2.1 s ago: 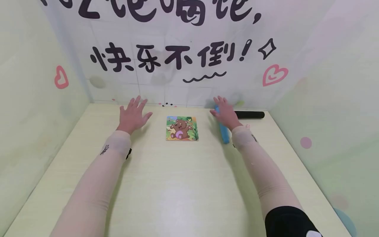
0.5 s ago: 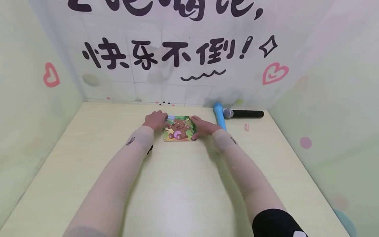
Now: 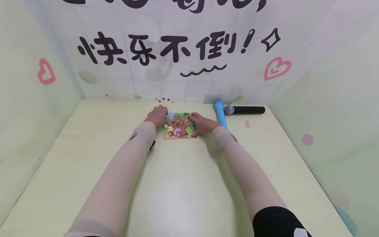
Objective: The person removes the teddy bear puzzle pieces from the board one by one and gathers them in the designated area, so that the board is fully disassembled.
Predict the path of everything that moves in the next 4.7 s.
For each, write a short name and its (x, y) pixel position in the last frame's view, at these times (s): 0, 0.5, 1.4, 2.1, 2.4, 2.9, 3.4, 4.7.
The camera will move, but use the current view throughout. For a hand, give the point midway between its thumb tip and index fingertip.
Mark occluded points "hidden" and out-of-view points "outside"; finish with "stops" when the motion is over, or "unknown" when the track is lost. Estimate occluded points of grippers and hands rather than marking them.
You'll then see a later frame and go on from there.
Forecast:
blue and green corner puzzle piece: (169, 117) (170, 117) (170, 117) (169, 118) (171, 117) (160, 118) (146, 119) hidden
left hand: (169, 119) (168, 118) (169, 118) (171, 118) (171, 118) (159, 118) (146, 119) (159, 117)

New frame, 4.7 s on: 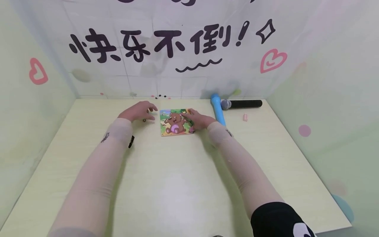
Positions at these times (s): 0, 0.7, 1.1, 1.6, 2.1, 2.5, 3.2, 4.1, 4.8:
left hand: (156, 114) (166, 122) stops

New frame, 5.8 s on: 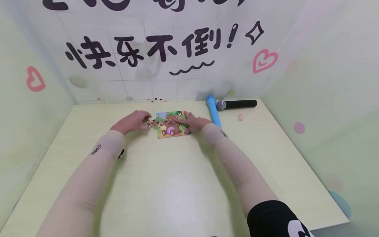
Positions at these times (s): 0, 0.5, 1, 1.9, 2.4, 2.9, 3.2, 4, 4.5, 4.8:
bear arm edge puzzle piece: (152, 124) (142, 129) (141, 131) (141, 131) hidden hidden hidden hidden hidden hidden
left hand: (149, 122) (138, 130) (138, 131) (145, 129) (161, 130) stops

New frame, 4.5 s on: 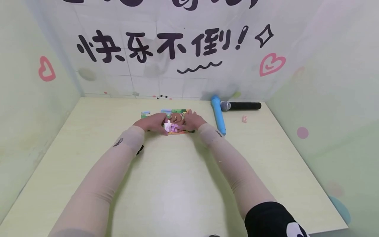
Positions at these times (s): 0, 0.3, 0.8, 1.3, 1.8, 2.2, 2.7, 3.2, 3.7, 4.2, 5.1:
bear foot corner puzzle piece: (168, 127) (169, 127) (169, 129) (170, 128) (168, 126) (158, 129) (148, 139) (145, 142) stops
left hand: (167, 129) (167, 128) (168, 131) (169, 131) (167, 128) (154, 130) (144, 141) (141, 144) (144, 141) (159, 124) (169, 116)
right hand: (182, 127) (182, 123) (182, 120) (182, 120) (182, 120) (184, 119) (187, 122) (187, 122) unknown

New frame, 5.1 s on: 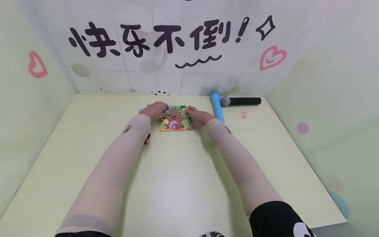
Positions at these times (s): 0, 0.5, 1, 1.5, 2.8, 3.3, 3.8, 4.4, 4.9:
green and brown bear ears puzzle piece: (175, 109) (175, 109) (176, 109) (176, 109) (166, 107) (136, 106) (129, 111) stops
left hand: (168, 112) (170, 110) (173, 109) (174, 110) (162, 108) (133, 108) (124, 112) stops

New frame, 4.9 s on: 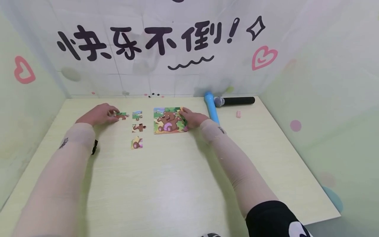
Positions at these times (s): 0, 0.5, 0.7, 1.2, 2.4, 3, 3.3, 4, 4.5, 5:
left hand: (118, 116) (131, 110) (142, 109) (165, 119) (168, 119) stops

